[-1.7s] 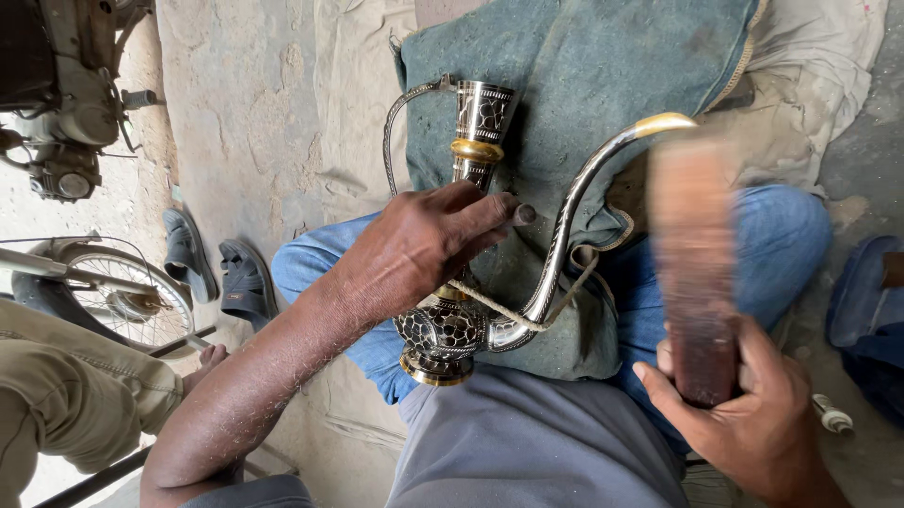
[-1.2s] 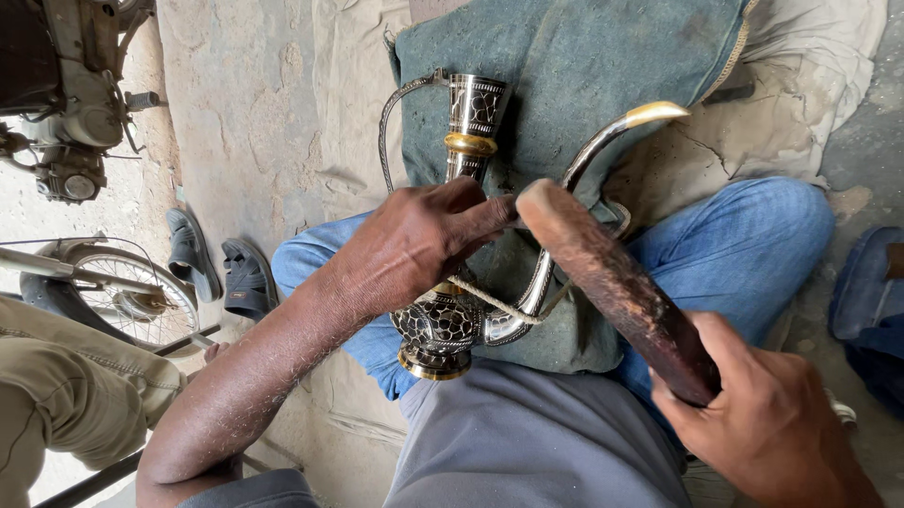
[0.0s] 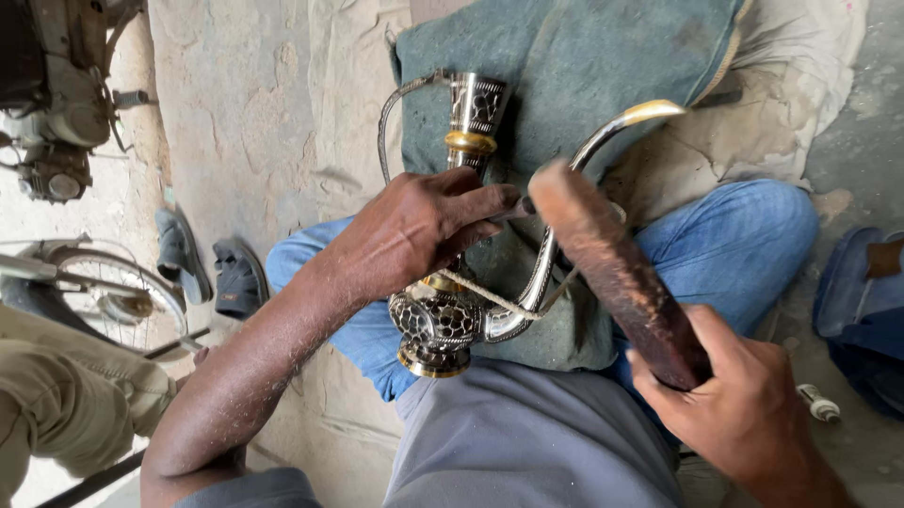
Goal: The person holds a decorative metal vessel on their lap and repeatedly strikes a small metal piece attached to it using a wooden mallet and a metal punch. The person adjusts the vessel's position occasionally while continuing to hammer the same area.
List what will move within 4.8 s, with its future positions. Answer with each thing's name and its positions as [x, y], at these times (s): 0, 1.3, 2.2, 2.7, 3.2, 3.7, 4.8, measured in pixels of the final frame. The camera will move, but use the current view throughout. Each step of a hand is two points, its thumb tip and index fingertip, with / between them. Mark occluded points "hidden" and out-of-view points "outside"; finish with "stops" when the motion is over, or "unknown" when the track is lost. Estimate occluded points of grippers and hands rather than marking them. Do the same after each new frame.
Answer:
wooden mallet: [621, 278] [747, 296] outside outside outside outside outside
metal punch: [514, 209] [409, 131] [558, 21] [545, 3] [549, 3] [549, 6] outside
left hand: [489, 234]/[512, 200] [422, 158]/[418, 136] [537, 49]/outside [533, 42]/outside [534, 44]/outside [531, 39]/outside [449, 34]/outside
right hand: [629, 361]/[663, 334] [701, 300]/[709, 295] [816, 101]/[857, 72] [759, 28]/outside [773, 59]/[765, 4] [785, 54]/[811, 0] [855, 128]/[898, 88]

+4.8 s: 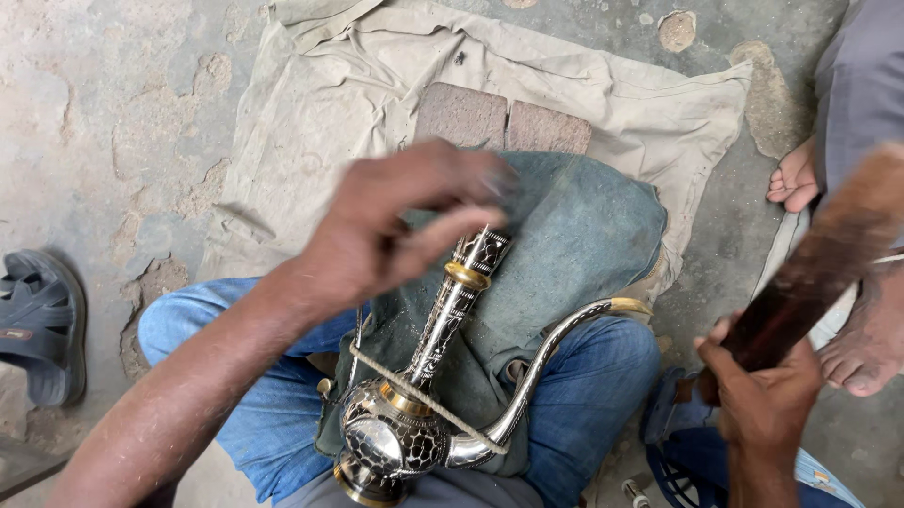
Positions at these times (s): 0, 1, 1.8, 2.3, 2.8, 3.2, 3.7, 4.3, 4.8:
wooden mallet: [808, 279] [807, 340] [661, 303] [686, 306] [649, 318] [655, 316] [664, 319] [712, 307] [646, 313]
metal punch: [494, 195] [535, 231] [543, 237] stops
left hand: [492, 229]/[505, 192] [519, 256]/[536, 218] [528, 263]/[557, 220] [534, 268]/[564, 219] [529, 265]/[566, 228] [530, 265]/[568, 224] [531, 268]/[578, 224] [513, 264]/[567, 223] [524, 265]/[572, 221]
right hand: [708, 341]/[733, 323] [684, 412]/[726, 360] [649, 400]/[679, 353] [643, 415]/[670, 373] [638, 416]/[663, 371] [636, 418]/[659, 374] [633, 425]/[654, 384] [633, 419]/[653, 381] [638, 420]/[657, 375]

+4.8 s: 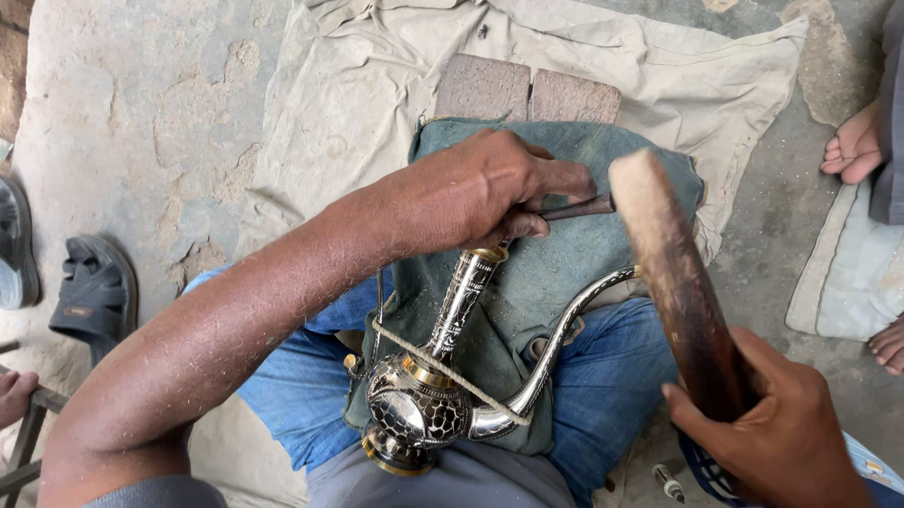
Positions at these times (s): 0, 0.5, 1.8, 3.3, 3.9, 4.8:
wooden mallet: [679, 286] [812, 268] [863, 226] [896, 311] [779, 210] [819, 182]
metal punch: [573, 210] [562, 185] [568, 190] [554, 175] [564, 185] [567, 179]
left hand: [548, 234]/[599, 186] [549, 220]/[569, 170] [552, 221]/[581, 169] [546, 216]/[562, 165] [551, 218]/[580, 166] [542, 215]/[566, 168]
right hand: [669, 396]/[691, 350] [711, 377]/[744, 333] [747, 293]/[789, 246] [780, 310]/[823, 301] [766, 301]/[800, 257] [769, 284]/[788, 243]

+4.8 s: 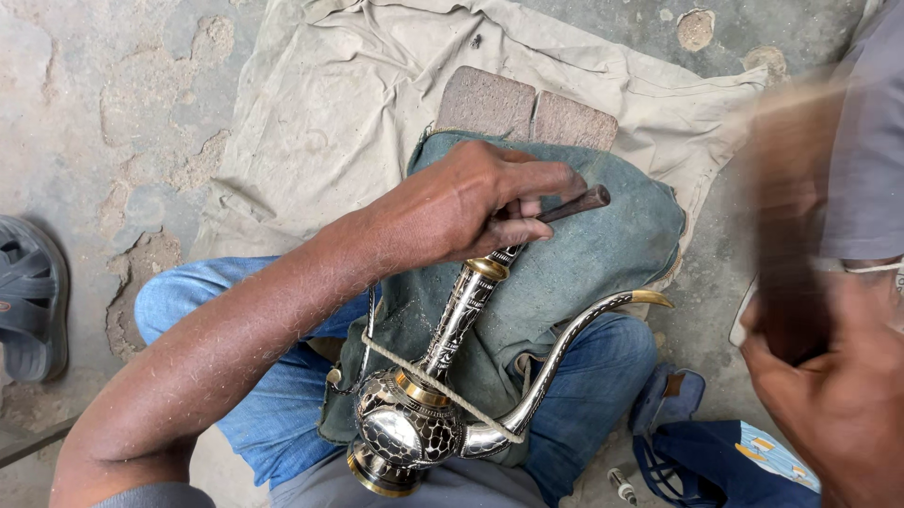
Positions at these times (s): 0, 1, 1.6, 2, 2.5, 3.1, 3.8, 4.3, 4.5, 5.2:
wooden mallet: [791, 226] [665, 216] [788, 162] [685, 243] [758, 229] [727, 257] [886, 270] [758, 213] [871, 278] [744, 240]
metal punch: [571, 206] [561, 201] [563, 201] [561, 205] [565, 202] [556, 214] [567, 185] [568, 189] stops
left hand: [545, 239]/[569, 194] [547, 234]/[570, 178] [550, 240]/[564, 189] [553, 238]/[576, 183] [548, 240]/[575, 184] [545, 238]/[575, 191] [555, 222]/[579, 160] [558, 231]/[582, 174] [553, 230]/[575, 172] [553, 228]/[574, 178]
right hand: [742, 314]/[761, 279] [721, 277]/[744, 237] [716, 268]/[755, 231] [744, 298]/[767, 259] [753, 298]/[784, 256] [772, 323]/[806, 299] [782, 298]/[816, 283] [749, 297]/[776, 268] [761, 301]/[806, 277] [767, 302]/[809, 272]

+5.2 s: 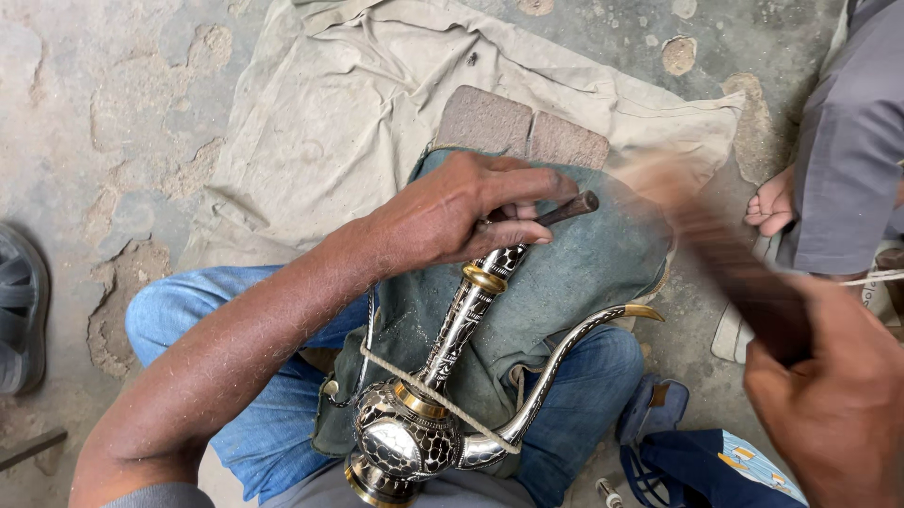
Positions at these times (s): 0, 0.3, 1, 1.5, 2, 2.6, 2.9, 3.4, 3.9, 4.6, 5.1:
wooden mallet: [727, 257] [775, 241] [844, 266] [800, 288] [647, 375] [604, 353] [596, 340] [636, 370] [902, 416] [835, 301] [851, 298]
metal punch: [564, 212] [546, 206] [531, 188] [453, 180] [420, 256] [385, 336] [403, 355] [602, 266] [605, 258] [602, 250] [603, 247]
engraved metal vessel with spout: [425, 391] [425, 391] [425, 391] [425, 391] [425, 408] [441, 408] [465, 396] [466, 417] stops
left hand: [549, 243]/[570, 196] [536, 240]/[551, 196] [522, 229]/[519, 191] [473, 215]/[465, 181] [405, 363]/[430, 328] [358, 382]/[395, 342] [422, 381]/[426, 346] [584, 283]/[626, 255] [578, 286]/[594, 244] [578, 285]/[579, 245] [580, 279]/[581, 239]
right hand: [749, 316]/[787, 288] [749, 323]/[784, 294] [768, 242]/[782, 210] [698, 346]/[735, 315] [565, 394]/[576, 400] [534, 373]/[551, 374] [540, 365]/[553, 356] [582, 400]/[603, 379] [713, 444]/[751, 420] [780, 372]/[826, 359] [798, 399]/[842, 375]

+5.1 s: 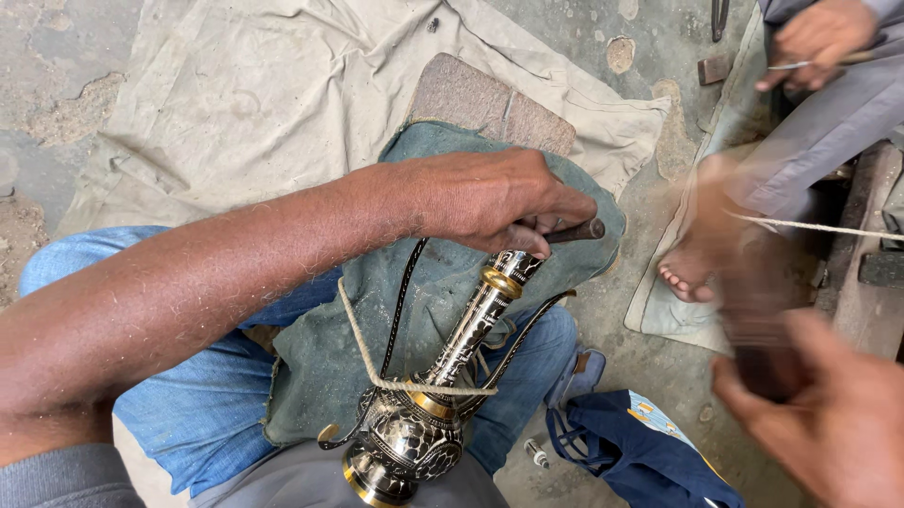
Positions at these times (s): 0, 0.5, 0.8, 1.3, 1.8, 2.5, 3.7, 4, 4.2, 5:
wooden mallet: [749, 282] [833, 284] [814, 291] [838, 395] [837, 341] [722, 275] [728, 257] [728, 268] [865, 286] [820, 288]
metal punch: [571, 233] [575, 235] [576, 237] [575, 240] [579, 211] [576, 214] [577, 219] [575, 219] [585, 192] [581, 228]
left hand: [547, 261]/[552, 224] [550, 263]/[575, 226] [548, 265]/[572, 226] [547, 270]/[570, 228] [552, 249]/[558, 209] [553, 249]/[563, 211] [552, 250]/[556, 210] [549, 251]/[558, 209] [580, 231]/[580, 198] [562, 262]/[554, 224]
right hand: [705, 364]/[738, 344] [725, 359]/[758, 351] [721, 373]/[756, 367] [709, 384]/[745, 366] [737, 386]/[784, 343] [757, 348]/[785, 298] [775, 352]/[790, 296] [756, 348]/[788, 308] [744, 331]/[782, 320] [720, 323]/[751, 321]

